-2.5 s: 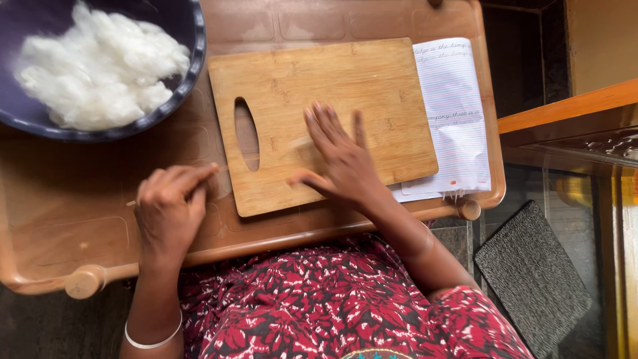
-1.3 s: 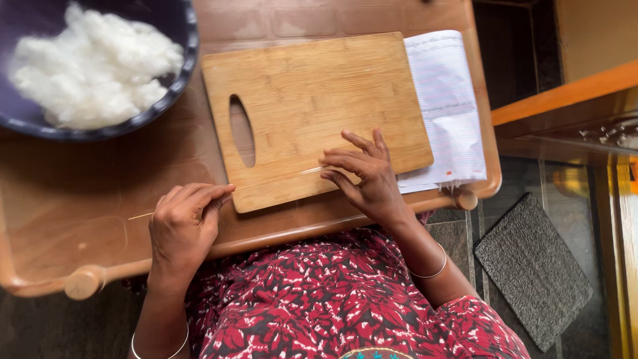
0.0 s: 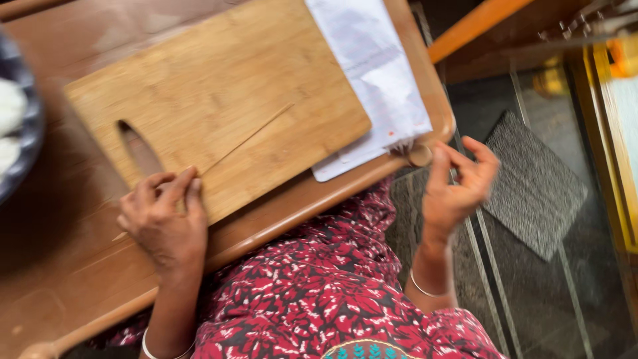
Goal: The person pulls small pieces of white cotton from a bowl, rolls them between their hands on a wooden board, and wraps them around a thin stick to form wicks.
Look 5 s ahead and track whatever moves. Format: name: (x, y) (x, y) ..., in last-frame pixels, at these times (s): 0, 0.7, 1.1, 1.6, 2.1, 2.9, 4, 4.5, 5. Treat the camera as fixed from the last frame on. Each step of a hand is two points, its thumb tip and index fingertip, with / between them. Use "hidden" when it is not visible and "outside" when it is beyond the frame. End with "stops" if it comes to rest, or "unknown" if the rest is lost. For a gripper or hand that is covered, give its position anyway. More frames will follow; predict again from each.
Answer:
small white cotton piece: hidden hidden hidden outside outside (112, 109) (258, 141) (263, 148) (258, 143)
left hand: (197, 184)/(191, 173) outside outside outside outside (31, 169)/outside (249, 155)/(239, 149) (247, 166)/(243, 161) (244, 165)/(240, 158)
right hand: (438, 148)/(445, 145) (44, 156)/(16, 142) outside outside outside (120, 110)/(112, 86) (269, 126)/(273, 129) (272, 146)/(266, 144) (264, 145)/(256, 137)

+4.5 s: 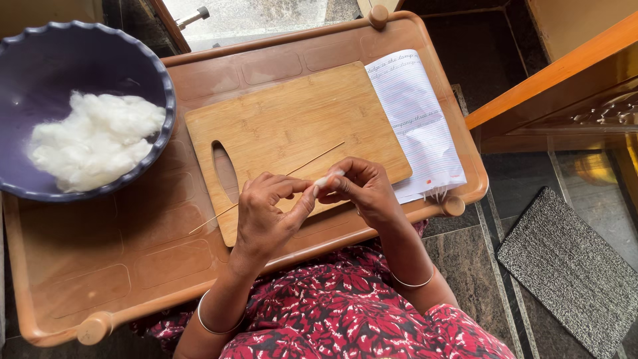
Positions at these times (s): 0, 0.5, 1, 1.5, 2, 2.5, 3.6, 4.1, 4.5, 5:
thin wooden stick: (267, 186) (267, 186) (267, 186) (267, 186) (267, 186) (269, 185) (295, 198) (291, 201) (294, 193) (298, 200)
small white cotton piece: (327, 179) (323, 175) (322, 178) (315, 177) (307, 174) (324, 179) (357, 158) (365, 173) (363, 162) (369, 171)
left hand: (313, 192)/(310, 188) (311, 190)/(307, 185) (305, 186)/(300, 184) (306, 185)/(302, 178) (300, 182)/(296, 180) (259, 195)/(253, 184) (291, 199)/(285, 198) (284, 201)/(281, 197) (282, 200)/(278, 195) (280, 209)/(280, 204)
right hand: (334, 179)/(328, 177) (328, 177)/(321, 170) (326, 176)/(325, 181) (322, 174)/(322, 178) (322, 168)/(318, 170) (333, 173)/(334, 158) (357, 165)/(368, 132) (335, 226)/(361, 165) (332, 217)/(359, 157) (342, 226)/(369, 173)

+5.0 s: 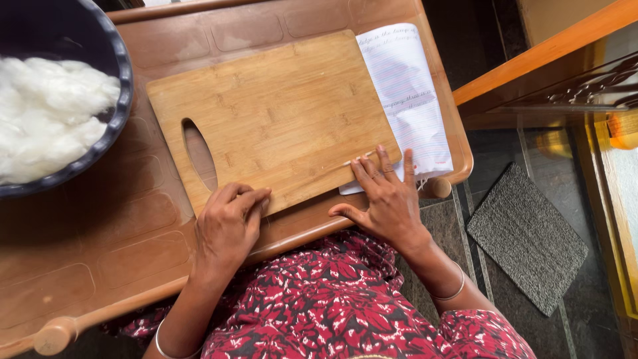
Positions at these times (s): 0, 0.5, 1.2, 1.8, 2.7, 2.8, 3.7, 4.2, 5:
thin wooden stick: (283, 189) (169, 167) (172, 187) (165, 179) (178, 206) (168, 203) (156, 197) (216, 208) (276, 193)
small white cotton piece: (359, 158) (250, 123) (246, 150) (238, 139) (248, 163) (245, 160) (231, 155) (299, 184) (442, 179)
left hand: (265, 201)/(264, 195) (140, 185)/(147, 175) (151, 207)/(152, 195) (142, 197)/(137, 190) (165, 219)/(164, 208) (161, 214)/(159, 203) (157, 203)/(153, 194) (211, 214)/(212, 205) (273, 194)/(270, 185)
right hand: (331, 216)/(358, 159) (225, 169)/(236, 96) (229, 207)/(236, 132) (223, 182)/(232, 115) (243, 234)/(248, 164) (242, 205)/(248, 143) (220, 224)/(222, 148) (312, 183)/(313, 177) (445, 178)/(452, 179)

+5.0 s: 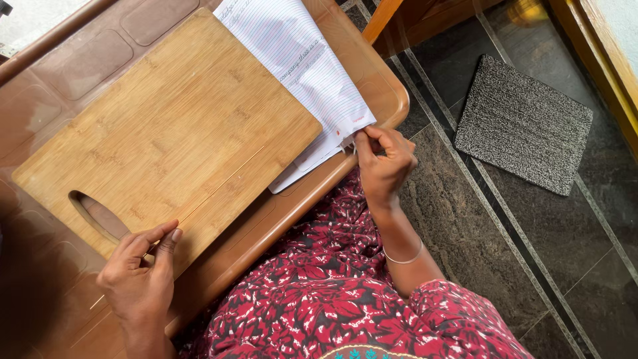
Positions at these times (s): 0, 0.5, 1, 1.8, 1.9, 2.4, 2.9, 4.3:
thin wooden stick: (178, 225) (168, 223) (169, 226) (170, 226) (169, 226) (167, 227) (163, 231) (96, 267)
small white cotton piece: (357, 133) (355, 143) (365, 144) (374, 148) (368, 144) (360, 138) (356, 134) hidden
left hand: (175, 229)/(168, 222) (170, 227)/(162, 223) (172, 227)/(167, 224) (174, 227)/(168, 224) (174, 227)/(168, 224) (171, 229)/(166, 226) (169, 232)/(163, 228) outside
right hand: (359, 130)/(366, 128) (357, 152)/(368, 147) (369, 157)/(375, 154) (380, 166)/(388, 166) (372, 157)/(380, 156) (367, 145)/(375, 138) (359, 136)/(366, 135) outside

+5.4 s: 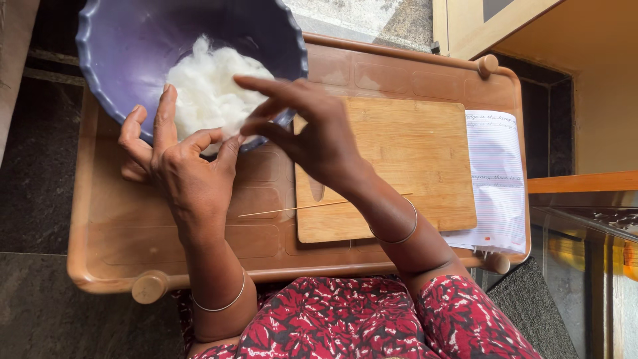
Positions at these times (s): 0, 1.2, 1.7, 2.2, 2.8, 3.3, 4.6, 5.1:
small white cotton tuft: (237, 132) (359, 106) (380, 185) (397, 187) (398, 181) (384, 186) (385, 188) (391, 193)
left hand: (240, 143)/(226, 141) (250, 147)/(220, 118) (370, 191)/(373, 182) (387, 203)/(384, 189) (208, 131)/(204, 126) (383, 204)/(379, 175) (379, 196)/(372, 189) (375, 200)/(370, 193)
right hand: (249, 131)/(245, 91) (358, 108)/(355, 103) (396, 176)/(386, 180) (397, 188)/(391, 183) (413, 175)/(403, 181) (397, 183)/(389, 188) (392, 196)/(406, 161) (395, 194)/(405, 158)

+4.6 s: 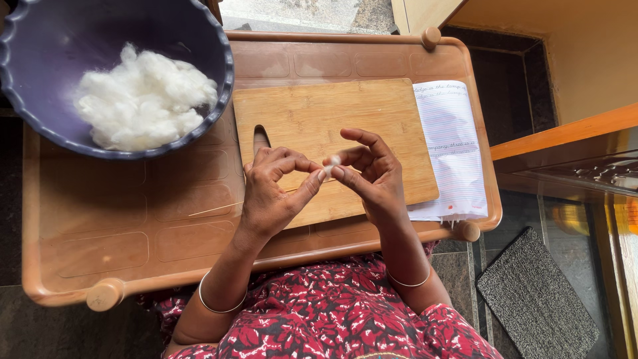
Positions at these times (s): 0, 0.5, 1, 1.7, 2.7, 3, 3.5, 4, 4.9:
thin wooden stick: (271, 194) (271, 194) (271, 194) (271, 194) (271, 194) (271, 194) (271, 194) (271, 194) (255, 168)
small white cotton tuft: (329, 167) (337, 171) (334, 158) (323, 161) (335, 174) (329, 182) (328, 180) (325, 172) (330, 159)
left hand: (322, 175)/(316, 170) (322, 180)/(317, 174) (317, 170)/(311, 166) (317, 173)/(315, 169) (322, 184)/(321, 180) (323, 184)/(318, 182) (319, 185)/(314, 181) (313, 184)/(306, 178) (274, 169)/(266, 166)
right hand: (337, 173)/(346, 137) (339, 170)/(345, 134) (347, 157)/(369, 134) (345, 170)/(370, 131) (355, 167)/(356, 147) (339, 173)/(350, 143) (346, 174)/(354, 143) (340, 165)/(351, 138) (348, 166)/(354, 146)

